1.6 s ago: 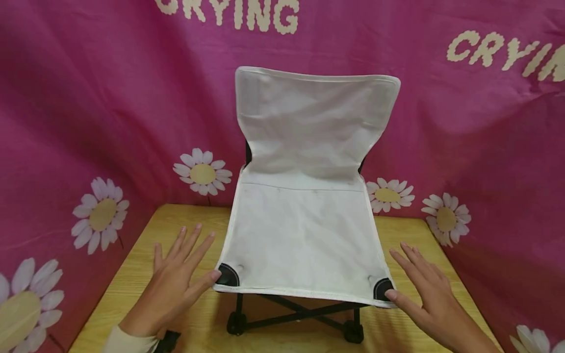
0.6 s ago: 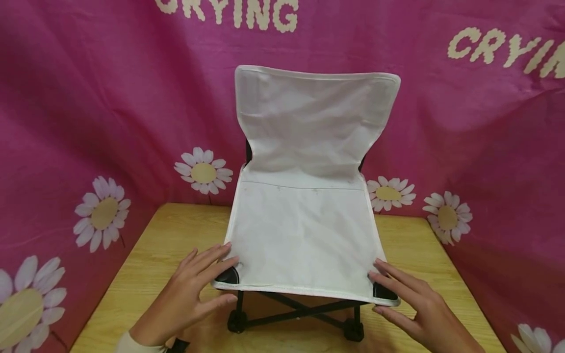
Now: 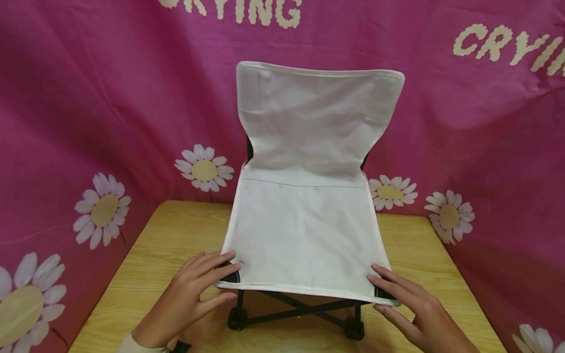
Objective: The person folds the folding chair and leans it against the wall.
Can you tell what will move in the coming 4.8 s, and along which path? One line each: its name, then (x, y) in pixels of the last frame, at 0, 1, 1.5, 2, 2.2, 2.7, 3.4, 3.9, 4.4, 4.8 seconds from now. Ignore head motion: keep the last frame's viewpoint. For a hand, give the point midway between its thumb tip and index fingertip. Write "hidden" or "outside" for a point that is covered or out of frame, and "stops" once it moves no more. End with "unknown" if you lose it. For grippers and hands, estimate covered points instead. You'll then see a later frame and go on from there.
left hand: (244, 277) (242, 274) (245, 272) (248, 271) (250, 270) (251, 267) (252, 266) (256, 264) stops
right hand: (373, 287) (369, 284) (369, 283) (369, 282) (370, 281) (366, 278) (365, 274) (364, 273) (364, 270) (362, 268)

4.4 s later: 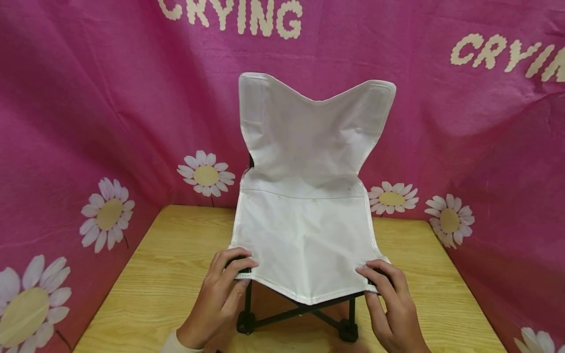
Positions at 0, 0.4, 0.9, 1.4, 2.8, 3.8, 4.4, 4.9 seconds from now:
right hand: (363, 272) (362, 270) (360, 270) (357, 268) (349, 264) (346, 263) (341, 263) (338, 263)

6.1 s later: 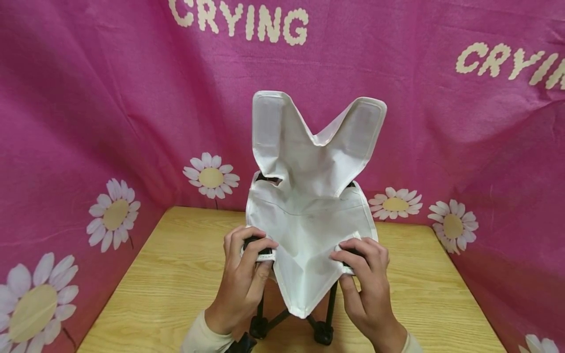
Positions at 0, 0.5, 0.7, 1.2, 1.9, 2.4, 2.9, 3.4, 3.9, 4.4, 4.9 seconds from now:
left hand: (277, 248) (281, 247) (282, 246) (286, 246) (290, 243) (296, 242) (301, 241) (302, 241) (302, 242) (302, 241) (304, 236)
right hand: (338, 258) (335, 255) (333, 254) (330, 252) (326, 251) (325, 249) (323, 248) (319, 250) (316, 250) stops

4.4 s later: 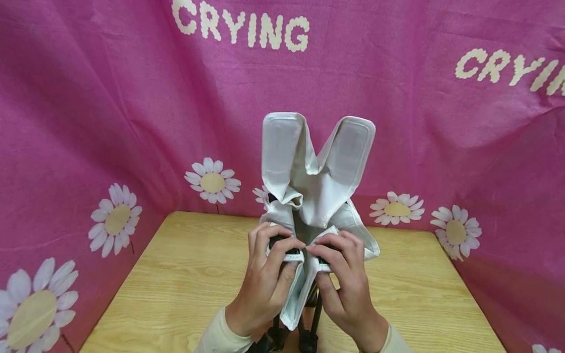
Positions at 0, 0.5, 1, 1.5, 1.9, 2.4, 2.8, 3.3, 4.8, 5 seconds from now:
left hand: (303, 247) (306, 242) (307, 237) (308, 236) (307, 235) (306, 234) (305, 239) (299, 252) (265, 270) (266, 274)
right hand: (315, 254) (316, 252) (316, 249) (316, 248) (315, 247) (317, 249) (320, 250) (326, 251) (348, 296) (341, 301)

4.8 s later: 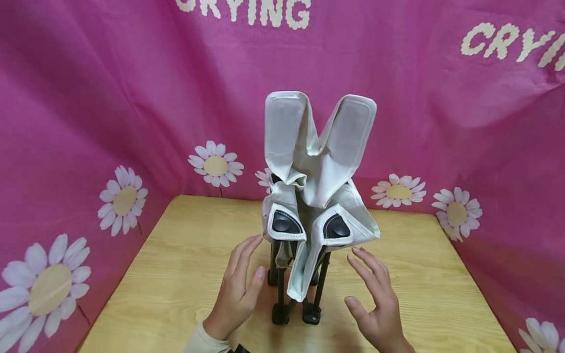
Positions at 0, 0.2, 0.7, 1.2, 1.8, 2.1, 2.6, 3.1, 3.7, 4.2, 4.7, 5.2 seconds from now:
left hand: (267, 249) (269, 253) (274, 262) (274, 272) (279, 287) (279, 290) (281, 298) (283, 304) stops
right hand: (347, 272) (341, 278) (339, 284) (333, 287) (327, 293) (325, 296) (321, 301) (320, 304) stops

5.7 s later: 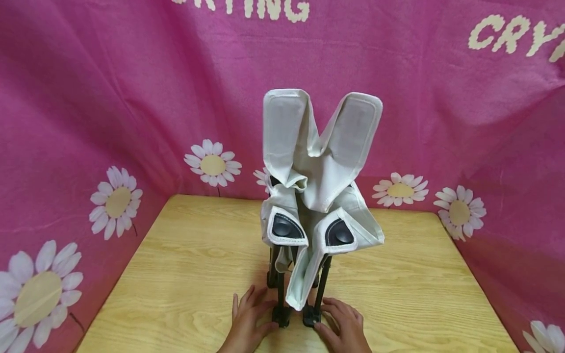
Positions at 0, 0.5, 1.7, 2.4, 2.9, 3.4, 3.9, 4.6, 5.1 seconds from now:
white folding chair: (314, 203) (314, 200) (315, 190) (315, 183) (315, 179) (314, 177) (314, 174) stops
left hand: (282, 307) (282, 305) (282, 292) (283, 286) (284, 282) (284, 278) (284, 275) (284, 271) (285, 269)
right hand: (317, 310) (318, 307) (318, 296) (317, 291) (317, 286) (317, 282) (317, 279) (318, 275) (318, 273)

